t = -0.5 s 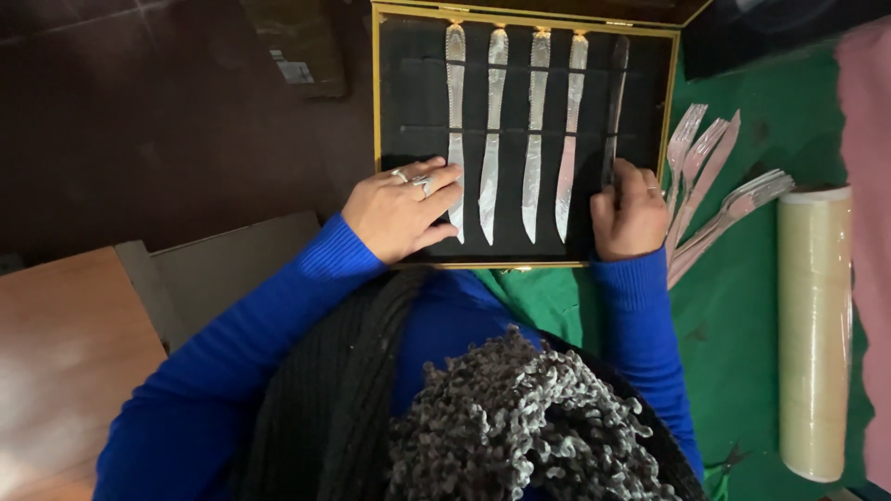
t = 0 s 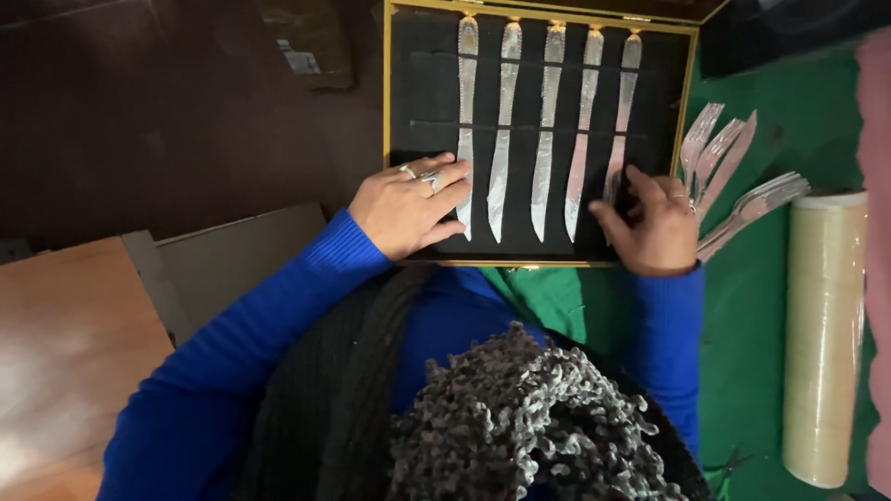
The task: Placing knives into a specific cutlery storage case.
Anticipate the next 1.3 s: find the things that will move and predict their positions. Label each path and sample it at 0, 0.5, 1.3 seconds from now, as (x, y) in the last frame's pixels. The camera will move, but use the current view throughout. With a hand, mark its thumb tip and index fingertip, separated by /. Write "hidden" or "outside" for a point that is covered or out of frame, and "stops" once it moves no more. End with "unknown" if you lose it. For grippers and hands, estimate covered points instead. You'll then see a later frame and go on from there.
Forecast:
left hand: (455, 227)/(458, 190) (452, 223)/(455, 189) (427, 209)/(426, 181)
right hand: (606, 198)/(635, 167) (634, 205)/(642, 180) (601, 225)/(574, 192)

